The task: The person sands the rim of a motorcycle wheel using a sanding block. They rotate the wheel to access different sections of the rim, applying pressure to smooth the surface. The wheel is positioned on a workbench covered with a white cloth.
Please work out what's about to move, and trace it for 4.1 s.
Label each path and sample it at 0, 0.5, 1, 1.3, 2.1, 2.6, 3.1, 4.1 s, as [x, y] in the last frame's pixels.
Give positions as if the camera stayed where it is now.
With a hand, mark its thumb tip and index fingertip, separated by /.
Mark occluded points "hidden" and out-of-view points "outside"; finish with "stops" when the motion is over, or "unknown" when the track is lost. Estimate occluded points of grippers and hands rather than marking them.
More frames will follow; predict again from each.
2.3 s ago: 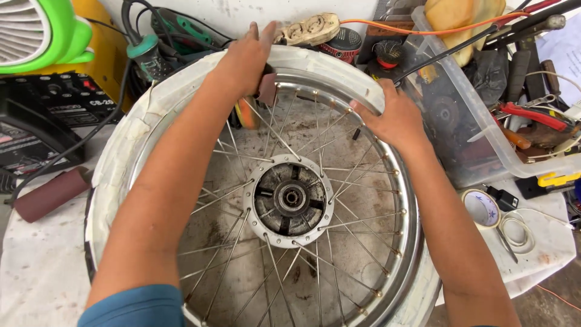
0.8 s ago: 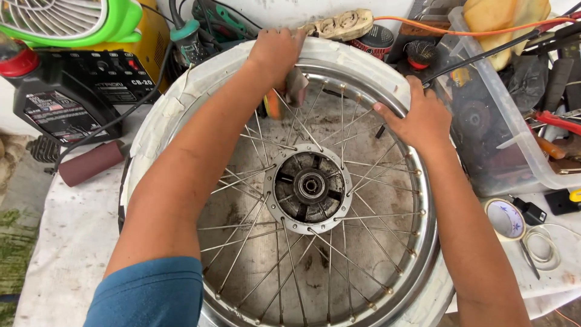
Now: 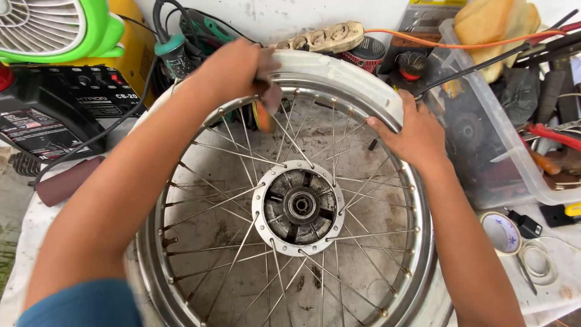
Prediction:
reddish-brown sandpaper piece: [269, 94] [277, 102] [255, 110] [256, 106] [258, 110] [299, 100] [273, 102] [334, 105]
left hand: [261, 89]/[267, 76] [264, 100]/[285, 61] [255, 96]/[270, 68] [247, 88]/[273, 66] [243, 96]/[263, 67] [271, 93]/[298, 56] [251, 103]/[280, 61] [313, 87]/[341, 57]
right hand: [368, 118]/[399, 92] [361, 127]/[397, 91] [370, 125]/[395, 90] [375, 123]/[395, 88] [377, 126]/[394, 88] [378, 123]/[391, 90] [401, 118]/[408, 93] [407, 129]/[404, 105]

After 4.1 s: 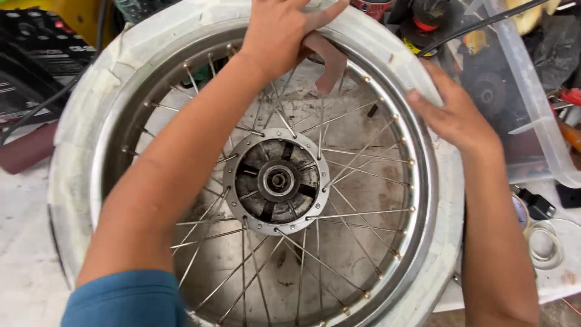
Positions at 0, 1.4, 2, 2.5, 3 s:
reddish-brown sandpaper piece: [329, 62] [348, 79] [356, 71] [370, 87] [356, 79]
left hand: [305, 39]/outside [323, 47]/[371, 13] [352, 64]/[387, 28] [343, 62]/[389, 33] [373, 75]/[410, 40]
right hand: [411, 94]/[413, 63] [417, 97]/[417, 62] [427, 91]/[426, 61] [442, 93]/[431, 65] [437, 90]/[427, 62]

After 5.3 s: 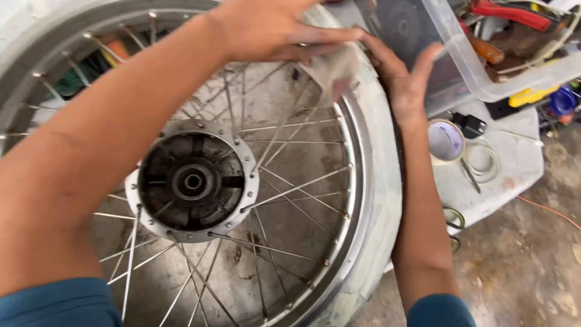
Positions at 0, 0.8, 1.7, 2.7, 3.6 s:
reddish-brown sandpaper piece: [332, 71] [330, 182] [318, 90] [336, 119] [352, 215]
spoked motorcycle wheel with masked tire: [192, 182] [192, 173] [191, 168] [189, 175] [191, 167]
left hand: [357, 55]/[370, 0] [297, 182]/[340, 113] [313, 75]/[300, 57] [325, 98]/[328, 91] [344, 219]/[360, 185]
right hand: [434, 48]/[355, 34] [435, 66]/[350, 41] [446, 65]/[364, 45] [440, 72]/[355, 53] [430, 81]/[348, 58]

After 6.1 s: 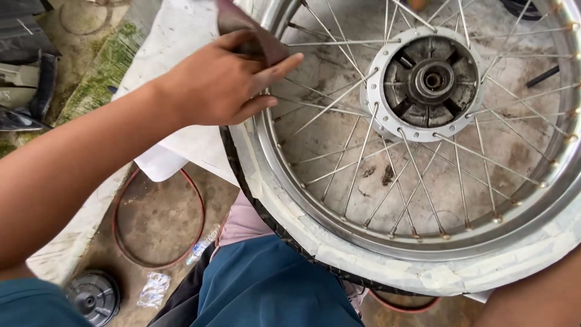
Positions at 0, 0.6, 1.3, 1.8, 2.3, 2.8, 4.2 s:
reddish-brown sandpaper piece: [252, 33] outside outside outside outside outside outside
spoked motorcycle wheel with masked tire: hidden [418, 103] [405, 104] [423, 85] [423, 85] [426, 89] [423, 91]
left hand: [277, 109]/[299, 61] [323, 22]/outside outside outside [370, 36]/[340, 40] outside outside

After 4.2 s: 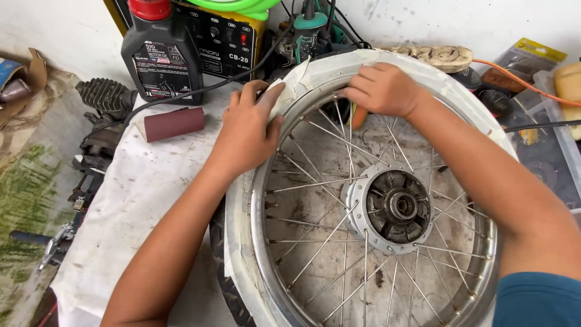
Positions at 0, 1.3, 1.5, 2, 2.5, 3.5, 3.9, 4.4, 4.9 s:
reddish-brown sandpaper piece: [345, 94] [466, 136] [459, 103] [360, 105] [338, 100] [349, 103] [350, 98] [331, 96] [339, 104]
left hand: [278, 120]/[280, 85] [281, 117]/[286, 82] [289, 113]/[287, 81] [350, 102]/[349, 67] [345, 102]/[354, 64] [345, 88]/[364, 89] [350, 88]/[353, 104] [331, 94]/[350, 51] [334, 90]/[361, 47]
right hand: [342, 119]/[343, 94] [465, 129]/[457, 121] [441, 92]/[465, 85] [360, 159]/[356, 151] [464, 176]/[468, 158] [479, 168]/[468, 161] [482, 168]/[469, 161] [492, 166]/[475, 157] [488, 166]/[472, 154]

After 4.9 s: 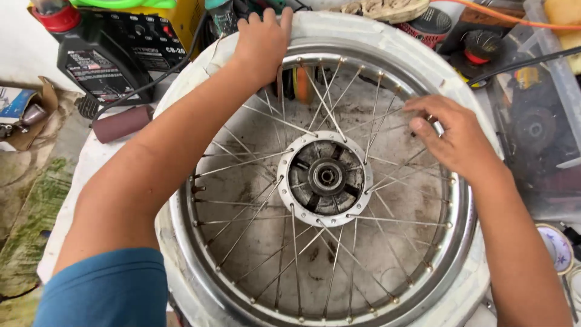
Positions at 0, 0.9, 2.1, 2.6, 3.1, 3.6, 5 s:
reddish-brown sandpaper piece: [278, 80] [284, 78] [286, 60] [299, 65] [312, 43] [312, 57] [313, 44]
left hand: [270, 66]/[283, 14] [281, 57]/[292, 6] [288, 75]/[322, 3] [294, 99]/[301, 25] [310, 55]/[311, 19] [310, 54]/[339, 11] [314, 60]/[343, 18]
right hand: [413, 123]/[405, 111] [397, 137]/[395, 121] [406, 151]/[410, 110] [397, 155]/[405, 112] [404, 152]/[410, 108] [402, 161]/[413, 107] [411, 158]/[426, 104]

